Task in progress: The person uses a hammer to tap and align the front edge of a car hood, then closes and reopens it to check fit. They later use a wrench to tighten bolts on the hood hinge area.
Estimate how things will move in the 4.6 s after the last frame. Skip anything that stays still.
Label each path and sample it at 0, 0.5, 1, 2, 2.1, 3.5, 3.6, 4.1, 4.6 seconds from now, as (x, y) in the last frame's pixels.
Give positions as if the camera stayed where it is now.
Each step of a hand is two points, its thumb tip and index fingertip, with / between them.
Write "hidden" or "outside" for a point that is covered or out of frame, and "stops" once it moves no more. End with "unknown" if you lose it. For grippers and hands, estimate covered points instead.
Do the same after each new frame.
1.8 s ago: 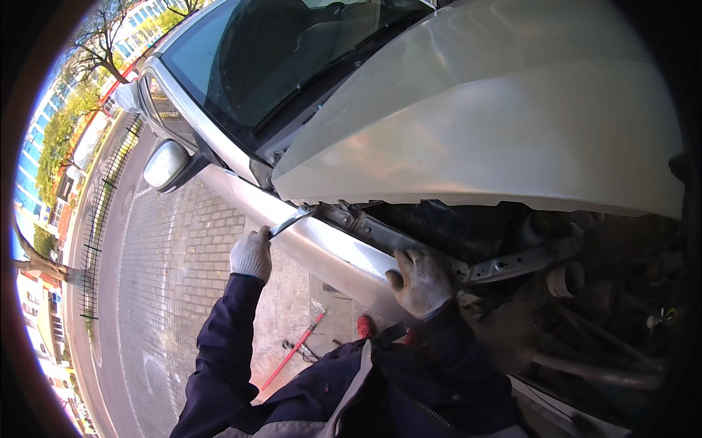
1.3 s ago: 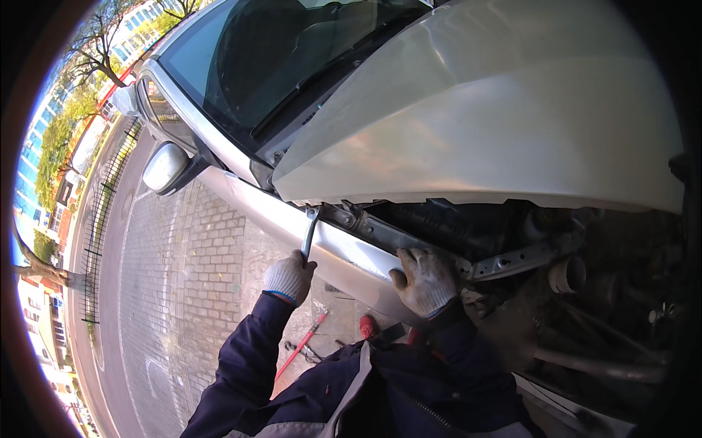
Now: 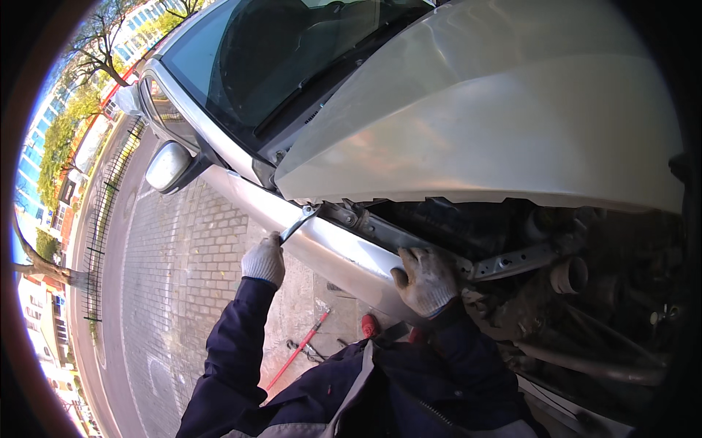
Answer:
silver ratchet wrench: (292, 230) (319, 238) (319, 239) (291, 224) (293, 229) (315, 240) (310, 239) (313, 239) (291, 229)
left hand: (282, 249)/(276, 244) (328, 266)/(314, 263) (325, 261)/(308, 258) (275, 234)/(270, 230) (285, 241)/(276, 241) (323, 276)/(304, 257) (310, 273)/(299, 260) (322, 274)/(304, 258) (281, 246)/(272, 248)

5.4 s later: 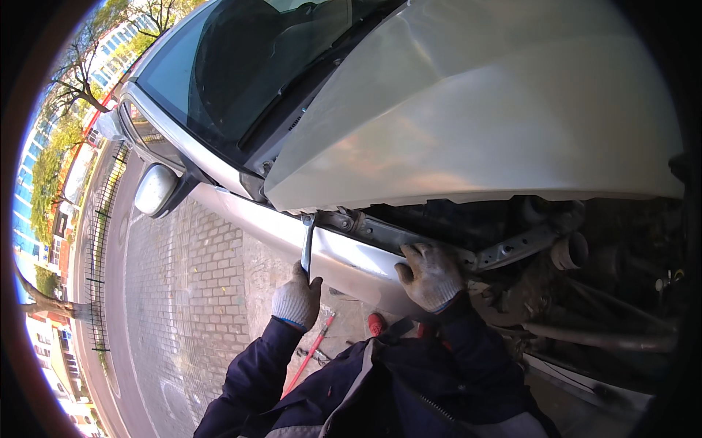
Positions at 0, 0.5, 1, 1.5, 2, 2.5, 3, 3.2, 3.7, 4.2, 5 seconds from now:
silver ratchet wrench: (306, 247) (293, 245) (277, 232) (283, 237) (311, 244) (314, 244) (289, 231) (328, 236) (302, 229) (300, 235) (288, 230)
left hand: (315, 280)/(301, 271) (293, 262)/(282, 265) (262, 247)/(259, 244) (271, 254)/(267, 251) (321, 261)/(321, 266) (324, 254)/(325, 260) (290, 240)/(277, 243) (334, 241)/(347, 251) (308, 236)/(294, 249) (300, 236)/(299, 252) (283, 234)/(279, 250)

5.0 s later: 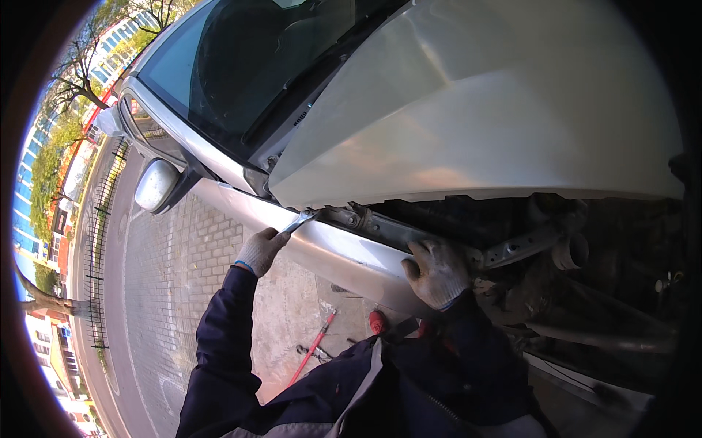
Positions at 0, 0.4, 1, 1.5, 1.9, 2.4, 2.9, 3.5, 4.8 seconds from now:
silver ratchet wrench: (292, 227) (321, 233) (323, 227) (294, 226) (331, 228) (319, 234) (288, 228) (328, 243) (341, 239)
left hand: (287, 230)/(282, 247) (324, 235)/(343, 247) (330, 229)/(350, 240) (294, 230)/(290, 251) (333, 226)/(353, 237) (322, 233)/(337, 243) (290, 237)/(279, 238) (341, 261)/(322, 236) (261, 211)/(265, 204)
right hand: (407, 262)/(413, 244) (405, 263)/(412, 245) (404, 266)/(410, 246) (403, 266)/(410, 247) (404, 266)/(411, 244) (403, 263)/(411, 244) (404, 266)/(410, 248) (406, 264)/(413, 244) (354, 278)/(360, 256)

